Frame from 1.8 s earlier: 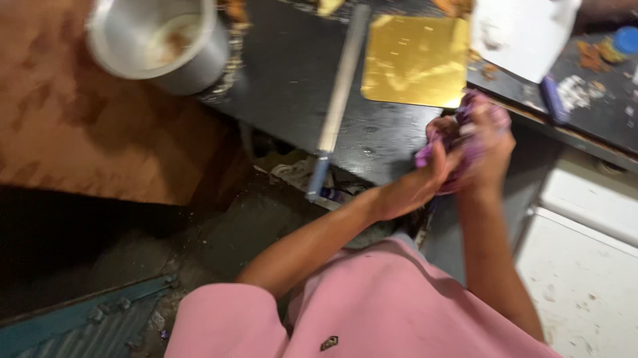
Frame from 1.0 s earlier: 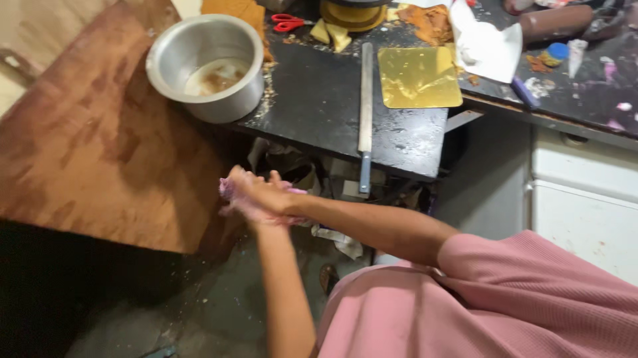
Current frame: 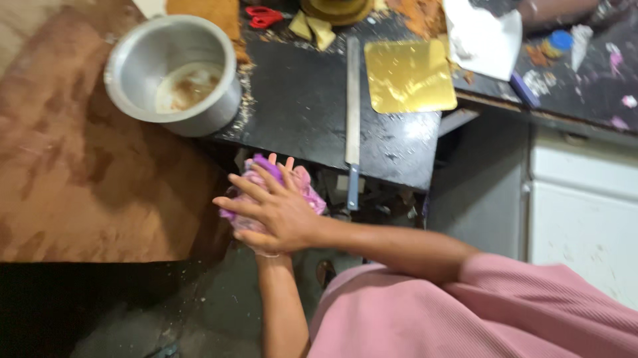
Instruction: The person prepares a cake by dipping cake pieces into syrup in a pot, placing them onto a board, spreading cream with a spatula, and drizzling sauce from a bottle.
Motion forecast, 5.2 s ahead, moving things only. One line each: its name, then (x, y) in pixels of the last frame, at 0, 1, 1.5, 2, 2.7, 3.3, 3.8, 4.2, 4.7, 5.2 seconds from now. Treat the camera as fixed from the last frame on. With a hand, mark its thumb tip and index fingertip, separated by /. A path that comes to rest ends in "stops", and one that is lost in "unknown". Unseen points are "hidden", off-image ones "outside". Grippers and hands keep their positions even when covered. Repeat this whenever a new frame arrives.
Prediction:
pink and purple cloth: (274, 194) (442, 150) (524, 128) (524, 128) (524, 128) (524, 128) (524, 128) hidden hidden hidden
aluminium pot: (175, 76) (182, 78) (155, 70) (170, 70) (163, 73) (167, 88) (156, 88) (152, 81) (177, 104) (141, 89)
square gold cake board: (410, 76) (410, 76) outside outside (284, 54) (277, 67) (298, 87) (310, 105) stops
large brown cake slice: hidden hidden hidden hidden hidden hidden hidden hidden (191, 41) (190, 77)
left hand: (230, 198)/(261, 158) (170, 124)/(151, 133) (147, 133)/(142, 130) (163, 132)/(158, 128) (154, 131)/(151, 125) (149, 133)/(152, 126) (138, 132)/(140, 125) (133, 123)/(136, 120) (145, 137)/(148, 137) (93, 124)/(93, 131)
right hand: (242, 234)/(227, 201) (550, 121)/(567, 114) (419, 48)/(443, 42) (416, 31)/(414, 34) (345, 72)/(344, 74) (330, 72)/(328, 75) (328, 84)/(336, 79) (309, 72)/(318, 64) (194, 34)/(191, 14) (181, 53)/(190, 47)

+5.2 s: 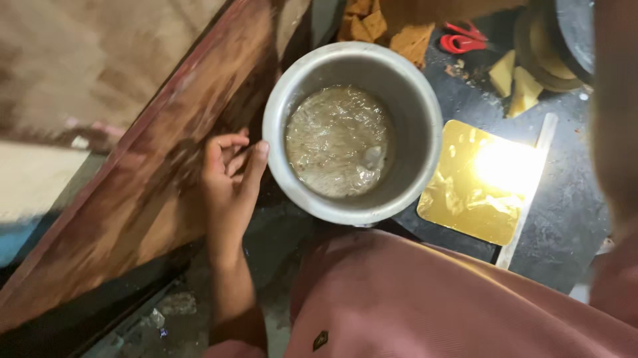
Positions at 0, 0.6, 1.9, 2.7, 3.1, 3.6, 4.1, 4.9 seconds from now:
aluminium pot: (352, 133) (343, 144) stops
large brown cake slice: (372, 73) (340, 145) (327, 166) (332, 156) (328, 164) (315, 164) (300, 204) (259, 187)
small brown cake wedge: hidden hidden hidden hidden hidden hidden (347, 174) (337, 161)
left hand: (260, 147)/(246, 143) (272, 214)/(266, 205) (207, 202)/(203, 187) (290, 145)/(312, 136) (284, 141)/(309, 140) (307, 148)/(317, 137) (251, 198)/(293, 167) (218, 192)/(226, 159)
right hand: (389, 37)/(392, 18) (341, 135)/(333, 126) (329, 158)/(312, 139) (336, 164)/(323, 131) (331, 186)/(330, 158) (310, 141)/(315, 153) (321, 133)/(309, 160) (327, 114)/(302, 144)

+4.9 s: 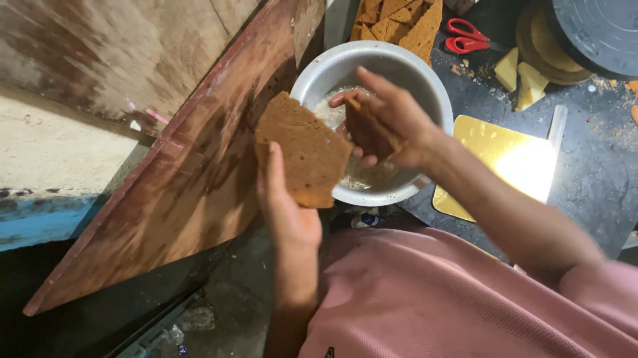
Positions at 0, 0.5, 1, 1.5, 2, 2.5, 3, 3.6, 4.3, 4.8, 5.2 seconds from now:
large brown cake slice: (302, 149) (335, 73) (333, 65) (389, 116) (394, 58) (369, 76) (451, 143) (491, 183) (509, 182) stops
small brown cake wedge: (370, 127) (370, 118) (369, 110) (491, 177) (491, 177) (491, 177) (491, 177) (524, 175) (536, 181) (545, 186) (545, 186)
left hand: (269, 148)/(270, 125) (338, 99)/(314, 79) (330, 98)/(297, 83) (341, 113)/(378, 90) (395, 94)/(392, 50) (352, 92)/(391, 67) (467, 141)/(445, 122) (495, 181)/(488, 152) (504, 210)/(498, 157) (501, 199)/(491, 156) (506, 186)/(502, 152)
right hand: (363, 74)/(338, 108) (360, 87)/(336, 95) (403, 65)/(378, 89) (499, 133)/(507, 122) (415, 67)/(407, 32) (387, 57)/(396, 17) (514, 133)/(523, 100) (532, 183)/(537, 167) (390, 108)/(404, 106) (487, 140)/(505, 151) (546, 140)/(538, 160)

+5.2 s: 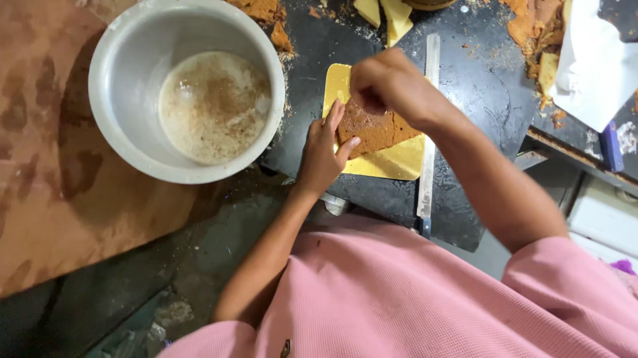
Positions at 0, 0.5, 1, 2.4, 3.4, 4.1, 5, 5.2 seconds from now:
aluminium pot: (187, 89) (187, 89) (187, 89) (179, 111) (191, 126) (164, 101) stops
narrow brown cake strip: hidden hidden hidden (205, 161) (156, 145) (376, 171) (388, 174) (389, 178)
left hand: (357, 142)/(339, 105) (391, 136)/(376, 109) (332, 188)/(325, 158) (98, 168)/(92, 152) (127, 166)/(117, 161) (367, 194)/(357, 176) (389, 198)/(373, 175) (389, 203)/(377, 187)
right hand: (358, 82)/(361, 107) (297, 70)/(287, 78) (231, 5)/outside (207, 161)/(197, 162) (104, 121)/(127, 110) (393, 166)/(408, 156) (389, 179)/(417, 156) (392, 178)/(423, 156)

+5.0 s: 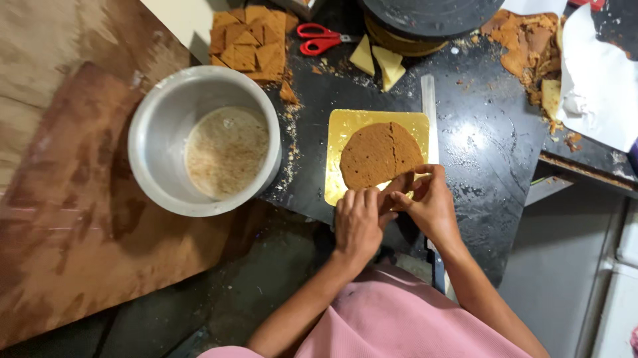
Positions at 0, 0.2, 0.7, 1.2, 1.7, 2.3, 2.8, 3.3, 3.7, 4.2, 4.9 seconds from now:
long blue-handled spatula knife: (432, 154) (432, 154) (432, 154) (415, 187) (512, 196) (605, 197) (605, 205) (500, 222) (466, 199) (478, 229) (454, 230)
white paper sheet with cream: (596, 85) (596, 85) (596, 85) (596, 85) (596, 85) (629, 102) outside (631, 127) stops
left hand: (395, 213)/(376, 192) (395, 218)/(382, 203) (383, 219)/(363, 191) (360, 201)/(340, 164) (500, 138)/(485, 119) (557, 100)/(561, 88) (558, 121)/(560, 103) (374, 200)/(339, 169) (398, 210)/(351, 178) (394, 218)/(346, 175) (385, 214)/(338, 173)
right hand: (394, 195)/(421, 172) (397, 194)/(429, 172) (391, 208)/(394, 182) (400, 211)/(410, 186) (539, 231)/(544, 215) (603, 223)/(616, 207) (613, 228)/(602, 209) (518, 233)/(508, 215) (480, 211)/(475, 199) (494, 238)/(488, 224) (468, 237)/(461, 223)

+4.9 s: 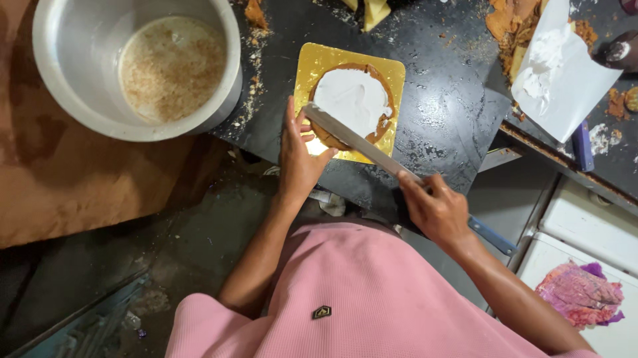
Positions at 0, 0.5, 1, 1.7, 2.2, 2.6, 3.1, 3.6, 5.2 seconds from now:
long blue-handled spatula knife: (401, 175) (429, 155) (410, 184) (424, 174) (460, 166) (435, 167) (382, 190) (495, 73) (474, 153)
left hand: (336, 152)/(288, 98) (340, 151)/(297, 99) (344, 151)/(299, 101) (344, 154)/(302, 103) (336, 156)/(298, 105) (327, 152)/(289, 106) (316, 148)/(289, 113) (424, 163)/(424, 174) (423, 41)/(413, 11)
right hand: (412, 183)/(408, 167) (429, 177)/(428, 165) (413, 192)/(412, 176) (433, 181)/(431, 168) (455, 187)/(454, 174) (432, 186)/(433, 173) (392, 209)/(394, 192) (513, 56)/(512, 37) unknown

